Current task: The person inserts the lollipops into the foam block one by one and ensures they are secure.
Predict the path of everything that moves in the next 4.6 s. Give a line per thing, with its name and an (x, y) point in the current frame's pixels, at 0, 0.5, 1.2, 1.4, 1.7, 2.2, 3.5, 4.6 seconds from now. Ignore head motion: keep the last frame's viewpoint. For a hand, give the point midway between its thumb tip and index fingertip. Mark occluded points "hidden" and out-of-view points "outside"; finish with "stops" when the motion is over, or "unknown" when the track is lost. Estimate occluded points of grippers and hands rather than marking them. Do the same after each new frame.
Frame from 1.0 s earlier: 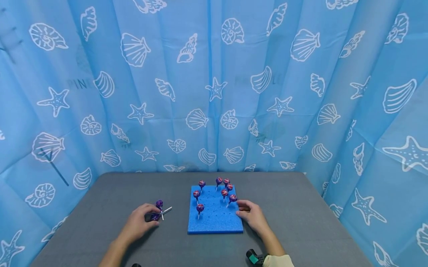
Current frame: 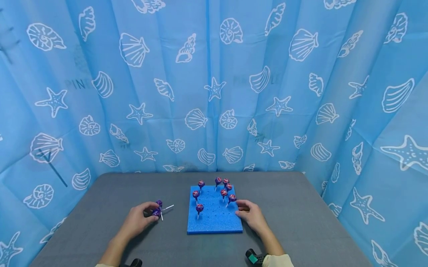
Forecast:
purple wrapped lollipop: (156, 212) (162, 204) (179, 192) (186, 192) (196, 194) (208, 199) (214, 204) (215, 205)
left hand: (162, 213) (168, 205) (186, 192) (193, 192) (203, 194) (216, 199) (222, 206) (212, 196)

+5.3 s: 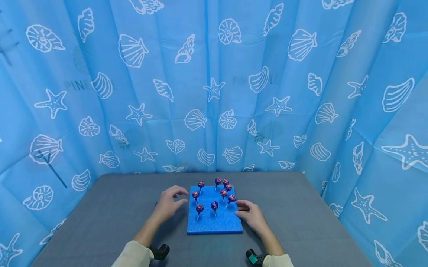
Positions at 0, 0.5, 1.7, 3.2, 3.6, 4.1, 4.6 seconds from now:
purple and red wrapped lollipop: (157, 205) hidden (157, 203) (174, 182) (184, 181) (197, 188) (204, 194)
left hand: (192, 197) (181, 203) (166, 201) (181, 182) (190, 181) (203, 188) (210, 194)

